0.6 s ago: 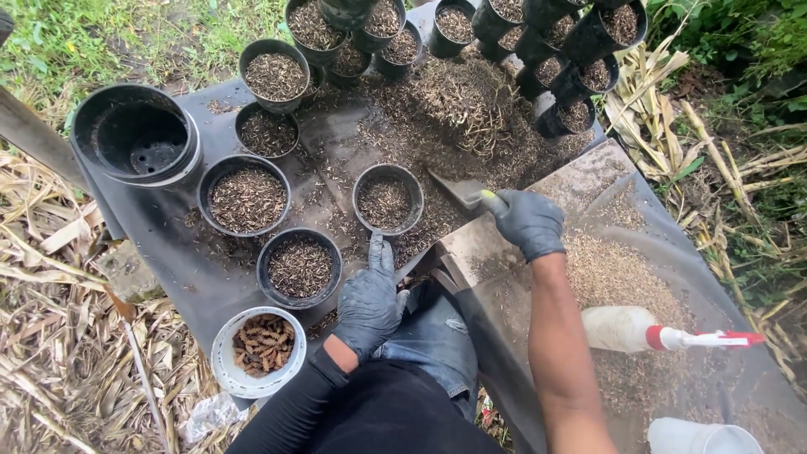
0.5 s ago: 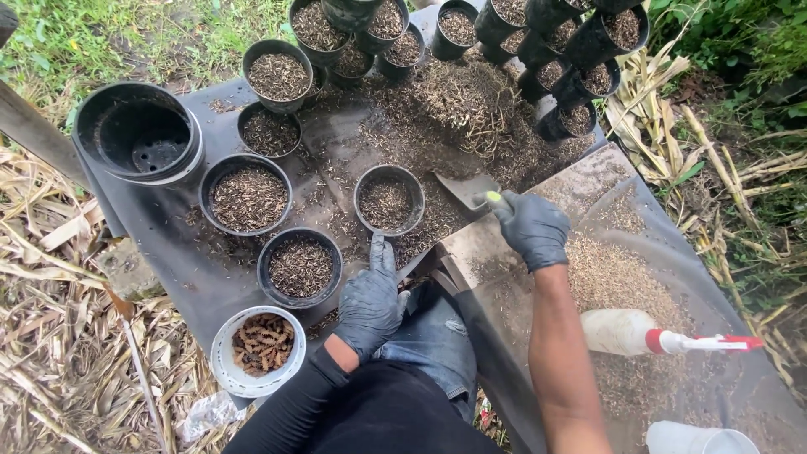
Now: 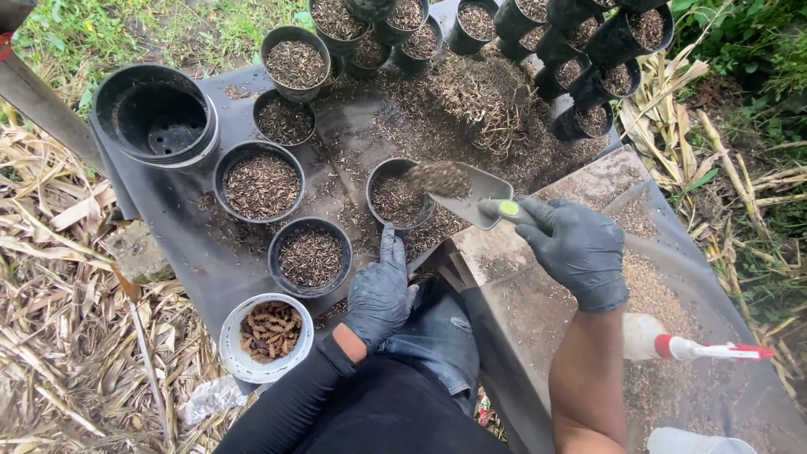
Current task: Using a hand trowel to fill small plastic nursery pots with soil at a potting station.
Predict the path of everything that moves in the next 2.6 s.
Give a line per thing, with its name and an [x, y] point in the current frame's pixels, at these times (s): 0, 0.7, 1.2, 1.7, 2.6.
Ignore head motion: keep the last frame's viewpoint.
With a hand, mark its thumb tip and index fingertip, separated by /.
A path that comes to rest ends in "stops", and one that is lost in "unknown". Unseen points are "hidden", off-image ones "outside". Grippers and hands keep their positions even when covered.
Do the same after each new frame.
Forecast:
metal hand trowel with green-tipped handle: [485, 201] [481, 212] [485, 214] [447, 219] [496, 187]
left hand: [416, 292]/[394, 242] [411, 294]/[390, 255] [413, 296]/[391, 263] stops
right hand: [520, 227]/[521, 198] [523, 233]/[519, 209] [526, 238]/[521, 214] [485, 236]/[482, 218] [511, 212]/[515, 199]

